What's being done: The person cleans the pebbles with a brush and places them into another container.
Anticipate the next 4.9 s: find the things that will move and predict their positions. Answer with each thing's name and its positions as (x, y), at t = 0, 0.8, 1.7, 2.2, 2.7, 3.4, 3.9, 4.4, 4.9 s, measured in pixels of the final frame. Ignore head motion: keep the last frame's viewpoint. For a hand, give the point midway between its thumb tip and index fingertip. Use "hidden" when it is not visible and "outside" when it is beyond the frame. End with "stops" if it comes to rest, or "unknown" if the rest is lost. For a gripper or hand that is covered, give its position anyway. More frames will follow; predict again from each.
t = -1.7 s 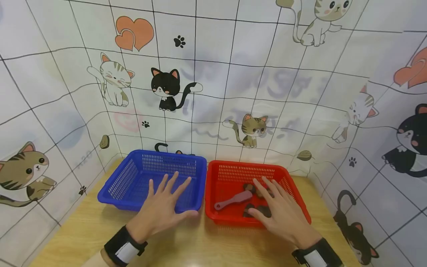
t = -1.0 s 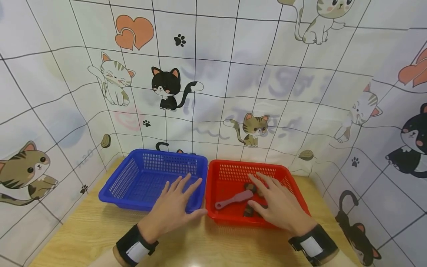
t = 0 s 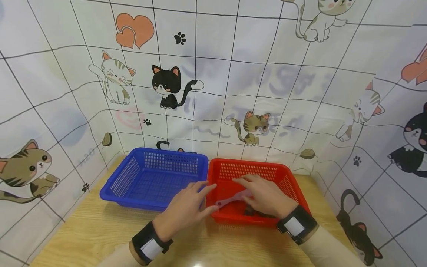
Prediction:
pink scrub brush: (234, 198) (234, 198) hidden hidden hidden (248, 190) (252, 183) (260, 171) (277, 167)
left hand: (220, 197) (227, 199) (228, 193) (229, 187) (231, 183) (231, 181) (236, 182) (242, 186) (248, 195)
right hand: (240, 191) (230, 195) (226, 201) unknown

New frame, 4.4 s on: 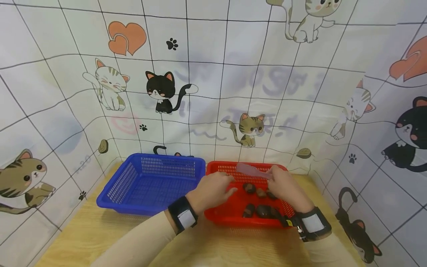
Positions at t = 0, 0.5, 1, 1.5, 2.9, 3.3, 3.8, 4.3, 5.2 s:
pink scrub brush: (255, 172) (271, 167) (281, 169) (287, 169) (286, 169) (286, 170) (287, 169) (285, 169) (280, 167)
left hand: (239, 187) (245, 196) (253, 200) (260, 201) (261, 203) (261, 204) (256, 210) (261, 201) (252, 194)
right hand: (272, 179) (280, 180) (282, 185) (285, 184) (286, 185) (286, 185) (287, 185) (286, 186) (280, 182)

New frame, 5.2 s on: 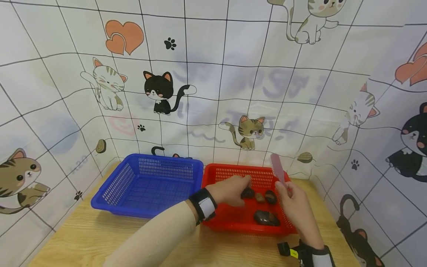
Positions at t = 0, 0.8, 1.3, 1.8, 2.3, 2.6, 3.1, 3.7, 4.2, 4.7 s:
pink scrub brush: (279, 172) (268, 174) (255, 176) (241, 183) (237, 185) (233, 186) (236, 184) (234, 183) (239, 180) (234, 182)
dark flat pebble: hidden (235, 185) (229, 185) (224, 183) (222, 180) (221, 178) (228, 184) (227, 187) (226, 183) (229, 187)
left hand: (250, 198) (239, 187) (232, 180) (227, 178) (225, 177) (225, 176) (231, 181) (230, 183) (228, 179) (231, 182)
right hand: (279, 187) (268, 188) (259, 188) (247, 188) (243, 189) (237, 191) (238, 188) (237, 188) (242, 184) (238, 186)

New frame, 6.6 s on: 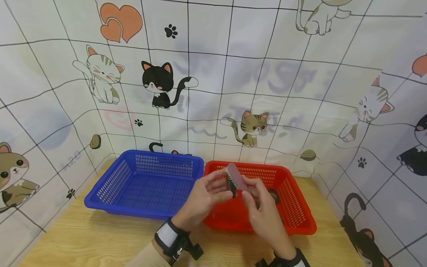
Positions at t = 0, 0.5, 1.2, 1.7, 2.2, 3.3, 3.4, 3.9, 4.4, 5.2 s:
pink scrub brush: (238, 180) (239, 178) (239, 178) (231, 180) (231, 183) (242, 179) (238, 183) (241, 177) (249, 176) (235, 186)
dark flat pebble: (231, 185) (233, 187) (228, 180) (231, 190) (221, 180) (230, 183) (228, 182) (228, 180) (225, 177) (223, 175)
right hand: (243, 186) (243, 185) (242, 185) (237, 185) (237, 188) (245, 185) (243, 188) (246, 182) (254, 181) (242, 191)

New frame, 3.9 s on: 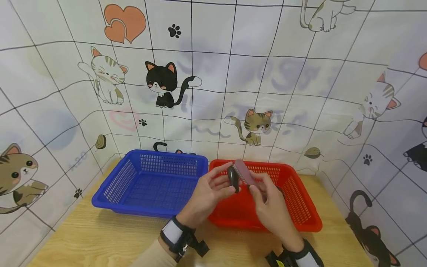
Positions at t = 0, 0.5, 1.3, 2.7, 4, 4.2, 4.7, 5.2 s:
pink scrub brush: (246, 176) (254, 174) (240, 184) (243, 183) stops
right hand: (251, 181) (259, 180) (247, 190) stops

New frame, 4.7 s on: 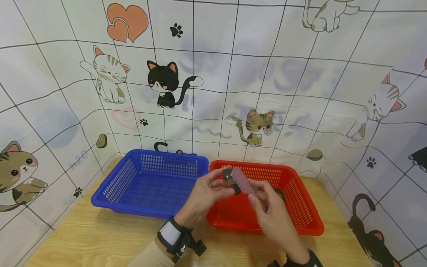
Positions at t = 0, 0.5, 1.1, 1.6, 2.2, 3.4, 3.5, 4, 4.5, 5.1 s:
right hand: (250, 190) (248, 189) (248, 190) (251, 188) (251, 187) (248, 193) (246, 194) (246, 188) (242, 185) (242, 189)

